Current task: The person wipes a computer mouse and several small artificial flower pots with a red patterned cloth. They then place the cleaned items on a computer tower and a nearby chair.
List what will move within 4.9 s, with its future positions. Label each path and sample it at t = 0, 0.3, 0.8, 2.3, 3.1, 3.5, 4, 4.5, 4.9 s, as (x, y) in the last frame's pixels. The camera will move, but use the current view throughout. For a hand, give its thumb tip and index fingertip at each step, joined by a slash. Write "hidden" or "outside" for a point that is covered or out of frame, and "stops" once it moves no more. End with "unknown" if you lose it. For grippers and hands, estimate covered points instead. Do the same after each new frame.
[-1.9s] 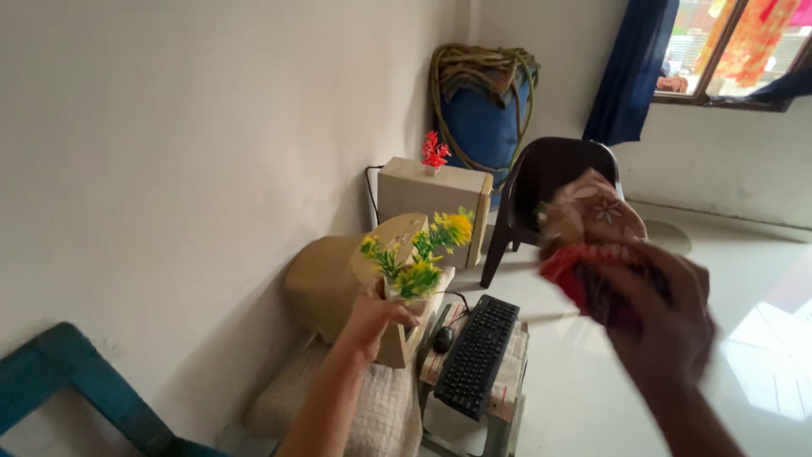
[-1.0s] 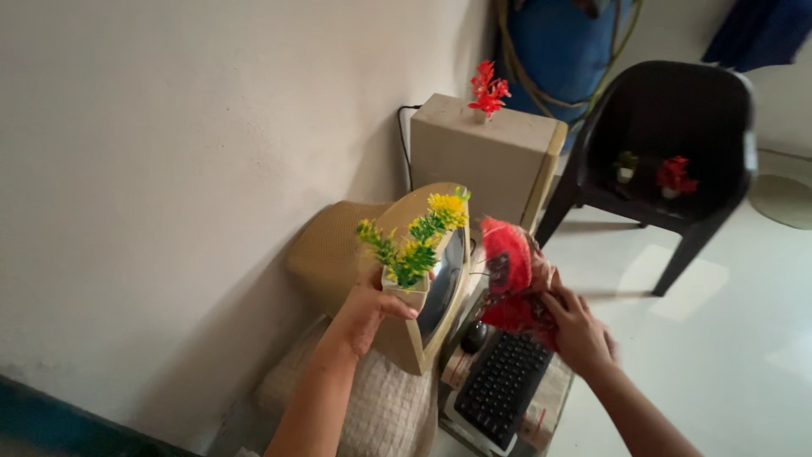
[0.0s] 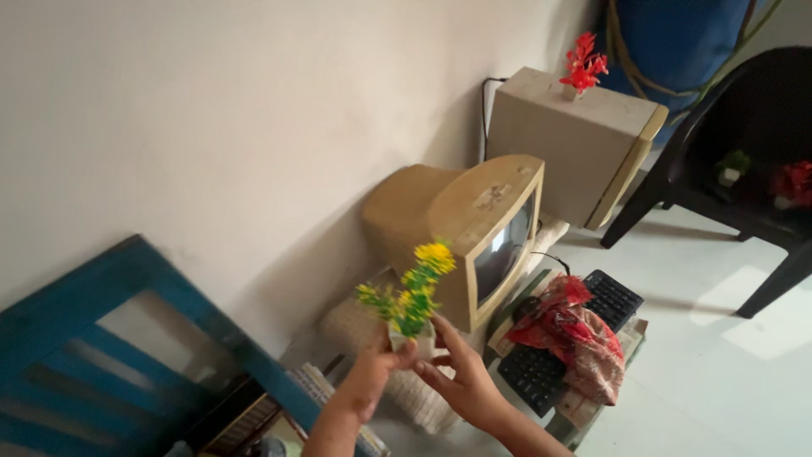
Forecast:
yellow artificial flowers in white pot: (411, 311) (396, 363) (417, 380) (400, 316) (378, 308) stops
left hand: (410, 337)/(408, 311) (390, 392)/(390, 352) (324, 372)/(329, 349) (336, 358)/(334, 346) (341, 372)/(343, 350) (480, 398)/(475, 350) outside outside outside
right hand: (414, 367)/(428, 312) (397, 413)/(418, 355) (410, 408)/(440, 372) (405, 341)/(425, 310) (492, 389)/(526, 357) (748, 440)/outside outside outside outside

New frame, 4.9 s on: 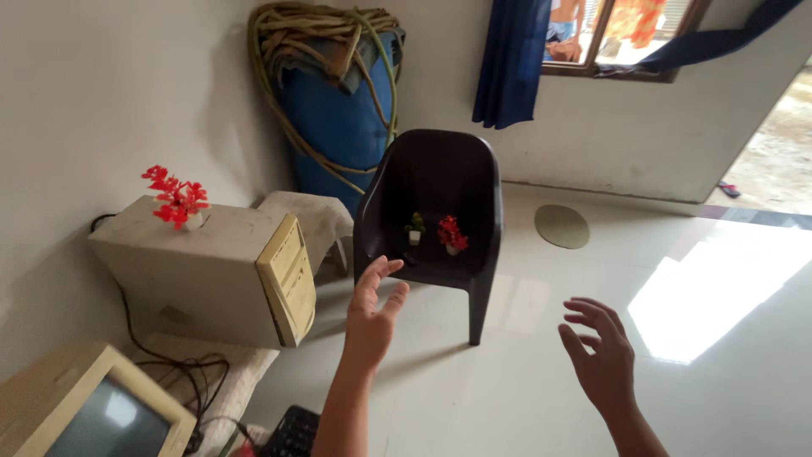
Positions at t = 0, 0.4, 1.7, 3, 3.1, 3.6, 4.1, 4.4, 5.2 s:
red patterned cloth: (244, 449) (244, 449) (244, 449) (244, 449) (244, 449) outside outside outside hidden
red artificial flowers in white pot: (452, 235) (452, 235) (439, 247) outside outside outside outside outside outside
left hand: (405, 288)/(395, 263) (413, 199)/(408, 191) (395, 269)/(388, 266) outside outside outside outside outside outside
right hand: (559, 330)/(567, 307) (539, 257)/(543, 245) (439, 246)/(438, 247) outside outside outside/(250, 455) outside outside outside

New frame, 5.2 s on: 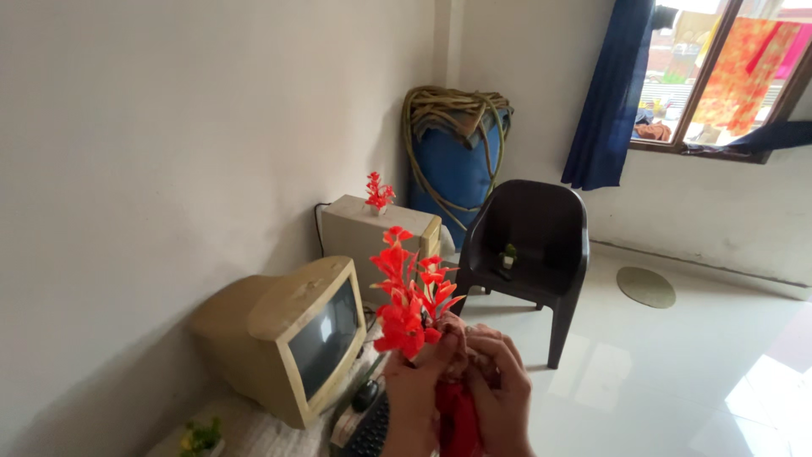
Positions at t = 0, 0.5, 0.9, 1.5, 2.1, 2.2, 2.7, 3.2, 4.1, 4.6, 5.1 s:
red patterned cloth: (457, 394) (535, 420) (628, 374) (632, 389) (619, 379) (610, 398) (585, 404) (650, 397) (573, 452) outside (662, 442)
red artificial flowers in white pot: (414, 305) (489, 367) (554, 349) (532, 355) (514, 409) (521, 369) (546, 409) (506, 368) (516, 366) (532, 372) (512, 337)
left hand: (452, 339)/(441, 333) (485, 380)/(480, 364) (512, 348)/(514, 333) (502, 351)/(502, 336) (489, 366)/(507, 346) (502, 368)/(511, 356) (497, 384)/(517, 373) (481, 375)/(472, 350) (498, 374)/(556, 381) (503, 367)/(549, 377) (474, 354)/(502, 359)
right hand: (469, 365)/(471, 339) (552, 406)/(552, 385) (616, 391)/(622, 378) (623, 415)/(616, 403) (593, 376)/(589, 377) (574, 377)/(566, 369) (581, 376)/(576, 364) (676, 388)/(680, 373) (585, 449)/(574, 415) outside/(569, 438) (679, 424)/(676, 403)

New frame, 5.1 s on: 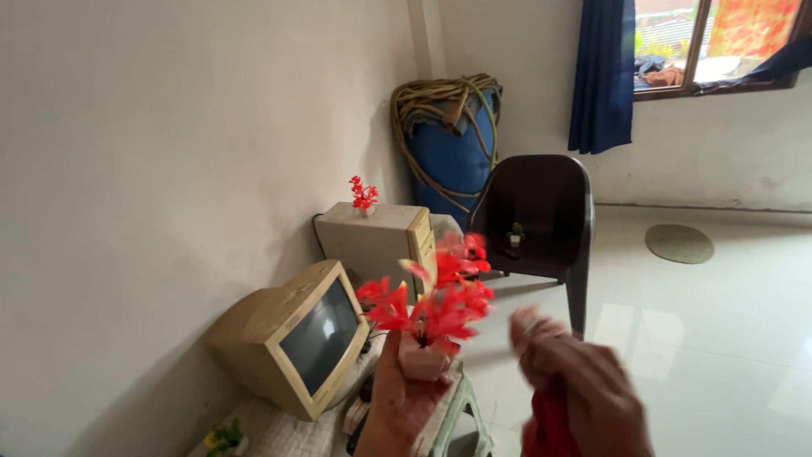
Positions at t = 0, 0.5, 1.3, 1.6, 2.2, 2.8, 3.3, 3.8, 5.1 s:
red patterned cloth: (546, 387) (549, 384) (485, 404) (504, 382) (563, 291) (479, 290) (556, 318) (583, 339) (499, 379)
red artificial flowers in white pot: (431, 311) (447, 306) (477, 281) (452, 266) (448, 294) (415, 294) (440, 285) (421, 275) (450, 290)
left hand: (395, 331)/(424, 332) (409, 318)/(427, 317) (480, 343)/(469, 306) (448, 306)/(415, 277) (435, 325)/(410, 284) (420, 317)/(390, 277) (423, 338)/(403, 300) (418, 332)/(397, 299) (471, 364)/(457, 320)
right hand: (558, 369)/(549, 349) (553, 336)/(549, 316) (513, 334)/(510, 300) (532, 325)/(556, 288) (558, 269)/(550, 241) (515, 354)/(505, 335) (522, 326)/(490, 305) (566, 327)/(550, 280) (515, 366)/(507, 353)

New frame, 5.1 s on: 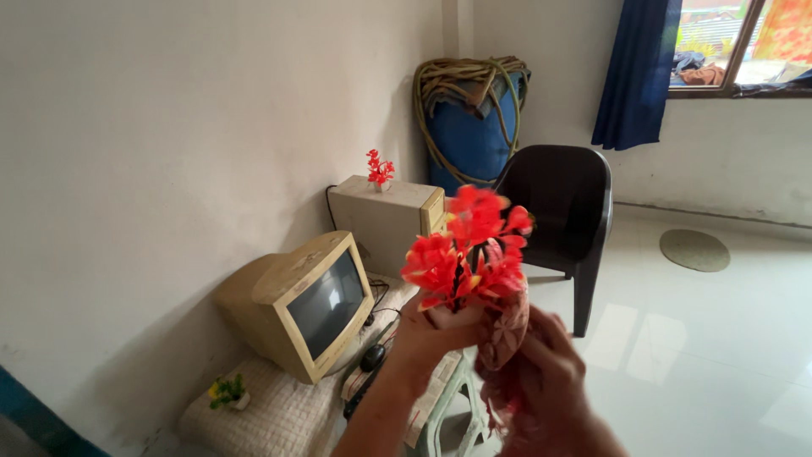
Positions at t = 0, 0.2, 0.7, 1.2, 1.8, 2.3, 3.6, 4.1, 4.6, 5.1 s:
red patterned cloth: (505, 349) (578, 327) (504, 344) (470, 306) (335, 275) (282, 315) (306, 272) (455, 284) (501, 310) (535, 339)
red artificial flowers in white pot: (467, 259) (447, 258) (408, 286) (383, 339) (260, 298) (239, 292) (307, 214) (378, 272) (432, 273) (454, 287)
left hand: (480, 331)/(470, 289) (453, 320)/(424, 277) (408, 337)/(393, 299) (347, 336)/(335, 325) (262, 343)/(272, 323) (231, 332)/(237, 306) (331, 260)/(360, 246) (383, 292)/(402, 278) (438, 305)/(427, 276) (443, 284)/(434, 251)
right hand: (522, 339)/(516, 325) (555, 320)/(550, 300) (524, 319)/(502, 301) (460, 318)/(460, 290) (369, 318)/(368, 309) (314, 300)/(315, 281) (368, 298)/(353, 273) (470, 298)/(469, 287) (508, 320)/(512, 316) (585, 308)/(580, 295)

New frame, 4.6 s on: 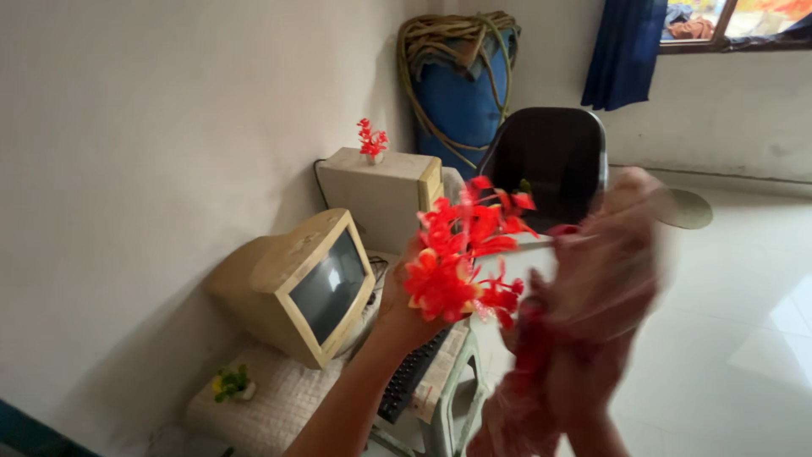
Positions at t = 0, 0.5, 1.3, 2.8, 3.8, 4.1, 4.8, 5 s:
red patterned cloth: (577, 305) (583, 327) (577, 285) (549, 330) (433, 310) (422, 317) stops
red artificial flowers in white pot: (463, 256) (499, 274) (515, 312) (504, 249) outside outside (317, 403) (324, 395)
left hand: (472, 292)/(459, 261) (486, 271)/(473, 234) (497, 300)/(521, 256) (491, 278)/(466, 243) outside outside/(182, 456) outside/(240, 433) (234, 452)/(220, 417)
right hand: (561, 308)/(568, 304) (633, 287)/(628, 273) (573, 311)/(568, 294) (555, 317)/(545, 306) (386, 334)/(366, 314) outside/(249, 439) (302, 437)/(312, 421) (315, 411)/(317, 403)

